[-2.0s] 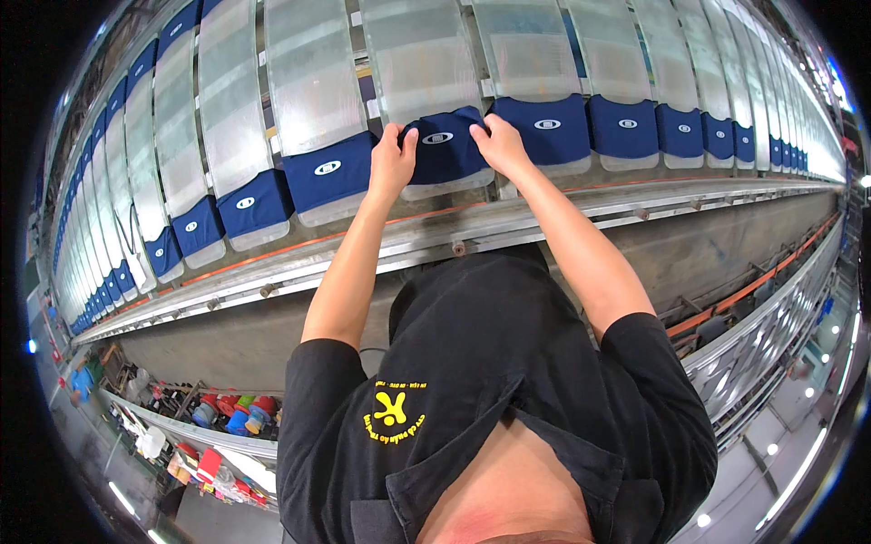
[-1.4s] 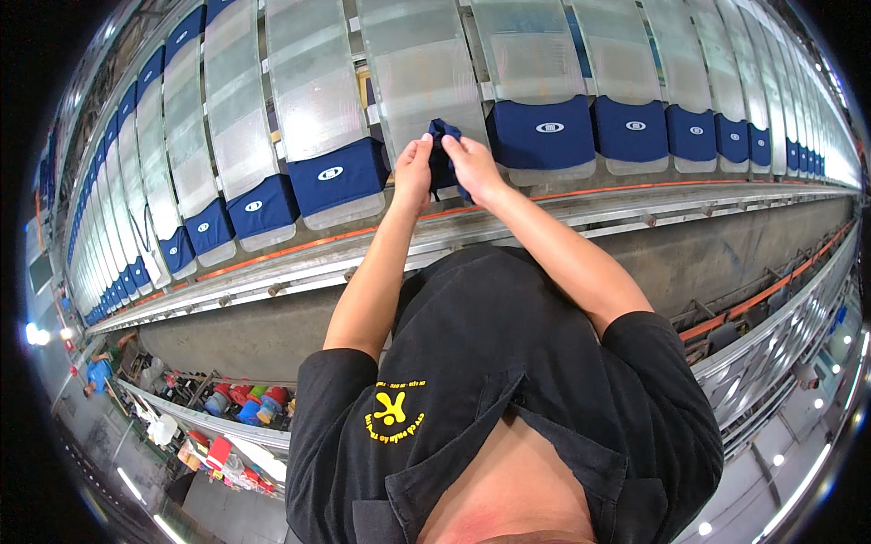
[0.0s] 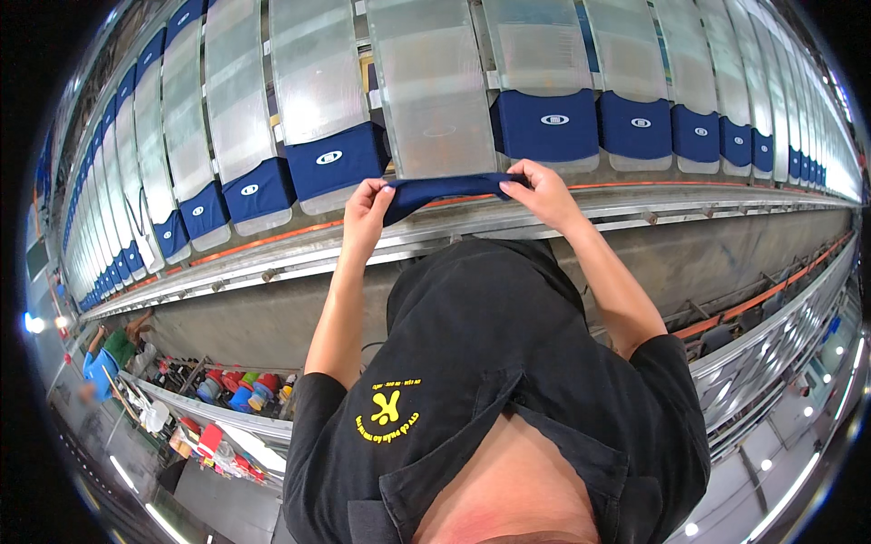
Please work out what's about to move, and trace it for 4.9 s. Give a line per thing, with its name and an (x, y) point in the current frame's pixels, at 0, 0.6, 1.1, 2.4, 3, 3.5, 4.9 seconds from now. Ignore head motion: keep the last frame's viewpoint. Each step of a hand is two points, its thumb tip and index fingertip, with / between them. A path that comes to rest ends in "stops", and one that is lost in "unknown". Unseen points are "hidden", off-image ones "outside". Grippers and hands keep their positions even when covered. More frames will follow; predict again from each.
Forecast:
navy fabric piece with white logo: (446, 188) (439, 151) (438, 139) stops
navy fabric piece with white logo: (551, 125) (551, 125) (551, 125) (560, 124) (570, 121) (580, 121) (549, 118)
left hand: (388, 185)/(389, 188) (384, 133)/(378, 134) (381, 116)/(372, 121) (488, 95)/(470, 89) (508, 107)/(492, 114) (543, 120)/(528, 126) (512, 133)/(518, 135)
right hand: (504, 179)/(507, 176) (494, 113)/(498, 111) (492, 107)/(498, 108) (577, 97)/(571, 97) (578, 101)/(575, 107) (586, 96)/(584, 101) (532, 128)/(533, 135)

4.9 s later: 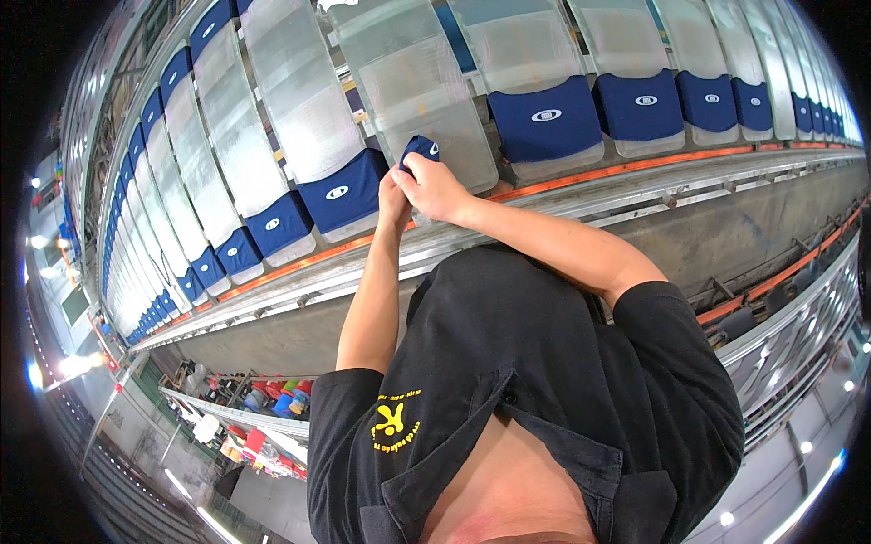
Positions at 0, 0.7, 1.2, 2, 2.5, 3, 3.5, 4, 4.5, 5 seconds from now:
navy fabric piece with white logo: (421, 152) (401, 172) (432, 198) (446, 175) (437, 158) stops
left hand: (408, 169)/(416, 167) (404, 183)/(408, 180) (400, 208)/(403, 212) (400, 175)/(393, 175) (380, 144)/(374, 145) (412, 199)/(406, 212) (448, 196)/(444, 200) (481, 105)/(463, 100) (481, 97)/(471, 102) (522, 125)/(504, 126)
right hand: (396, 174)/(409, 175) (390, 194)/(400, 192) (483, 178)/(488, 171) (488, 146)/(495, 140) (482, 110)/(487, 105) (476, 115)/(469, 103) (559, 144)/(558, 133) (573, 85)/(575, 80) (578, 83)/(582, 82) (566, 104)/(575, 107)

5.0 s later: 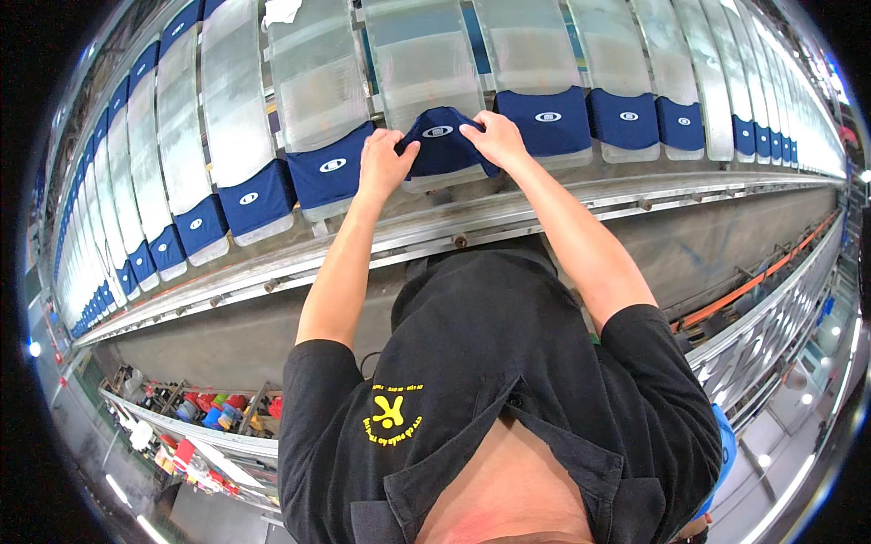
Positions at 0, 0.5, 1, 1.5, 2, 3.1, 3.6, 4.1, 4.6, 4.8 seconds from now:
navy fabric piece with white logo: (440, 140) (436, 141) (436, 134) (438, 180) (461, 193) (444, 134) stops
left hand: (417, 141)/(402, 141) (423, 124)/(425, 135) (414, 133)/(420, 145) (407, 165)/(411, 170) (405, 194)/(398, 192) (418, 160)/(410, 146) (444, 172)/(437, 165) (489, 102)/(472, 102) (511, 104)/(502, 108) (522, 107)/(512, 112)
right hand: (464, 122)/(477, 125) (441, 119)/(441, 127) (418, 149)/(422, 151) (455, 165)/(460, 165) (502, 172)/(503, 167) (485, 139)/(492, 126) (540, 140)/(544, 136) (572, 98)/(569, 96) stops

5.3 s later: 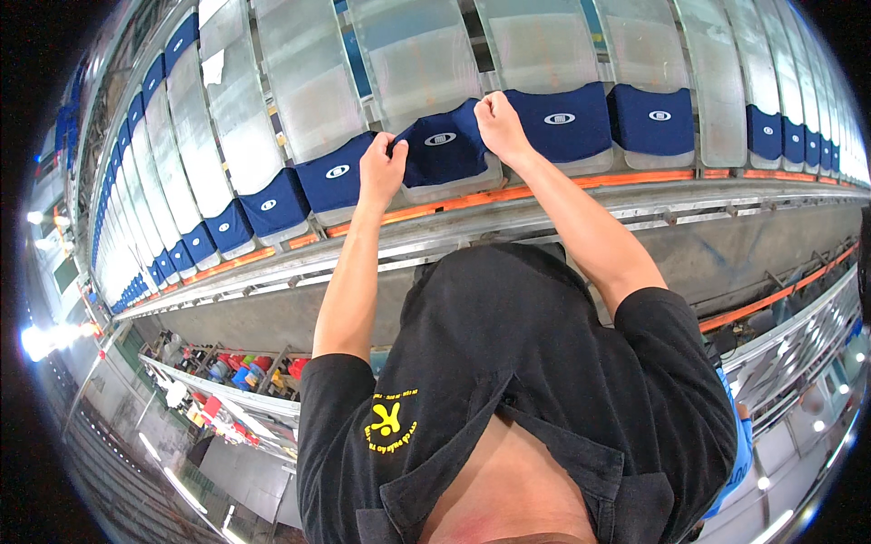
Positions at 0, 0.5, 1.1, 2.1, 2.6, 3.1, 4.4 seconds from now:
navy fabric piece with white logo: (441, 144) (438, 158) (436, 202) (443, 149) (436, 144) stops
left hand: (403, 141)/(396, 147) (429, 143)/(439, 156) (413, 195)/(414, 204) (392, 133)/(384, 137) (397, 151)/(393, 152) (499, 126)/(488, 119) (524, 126)/(510, 124)
right hand: (470, 104)/(478, 110) (438, 144)/(447, 156) (461, 189)/(470, 180) (485, 111)/(488, 105) (497, 162)/(501, 159) (599, 130)/(601, 120) (592, 86)/(596, 88)

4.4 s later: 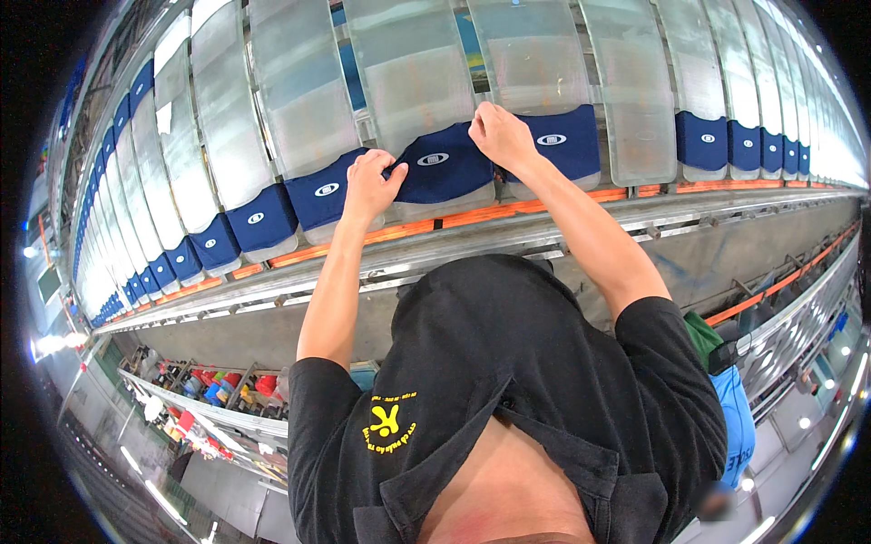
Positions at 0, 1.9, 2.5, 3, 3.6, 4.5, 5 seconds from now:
navy fabric piece with white logo: (438, 165) (420, 215) (449, 222) (443, 167) (439, 157) stops
left hand: (404, 168)/(393, 167) (400, 195)/(404, 201) (402, 210)/(398, 209) (389, 152)/(383, 154) (404, 194)/(395, 190) (399, 193)/(394, 188) (394, 194)/(391, 192)
right hand: (475, 118)/(483, 119) (432, 215)/(441, 204) (490, 201)/(496, 190) (483, 142)/(490, 133) (478, 182)/(484, 174) stops

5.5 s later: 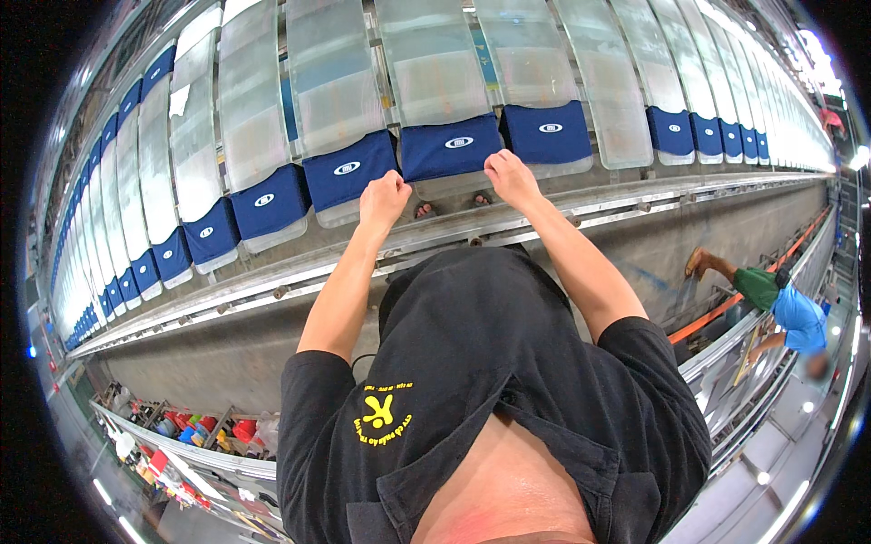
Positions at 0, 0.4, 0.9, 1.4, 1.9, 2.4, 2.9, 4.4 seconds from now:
navy fabric piece with white logo: (548, 132) (548, 132) (548, 132) (548, 132) (548, 132) (552, 134) (551, 134) (570, 157)
left hand: (405, 186)/(399, 185) (411, 195)/(407, 193) (479, 185)/(473, 185) (540, 183)/(531, 184) (495, 126)/(478, 123) (500, 116)/(492, 118) (523, 122)/(509, 128) (540, 163)/(533, 177)
right hand: (488, 170)/(490, 168) (564, 203)/(564, 179) unknown

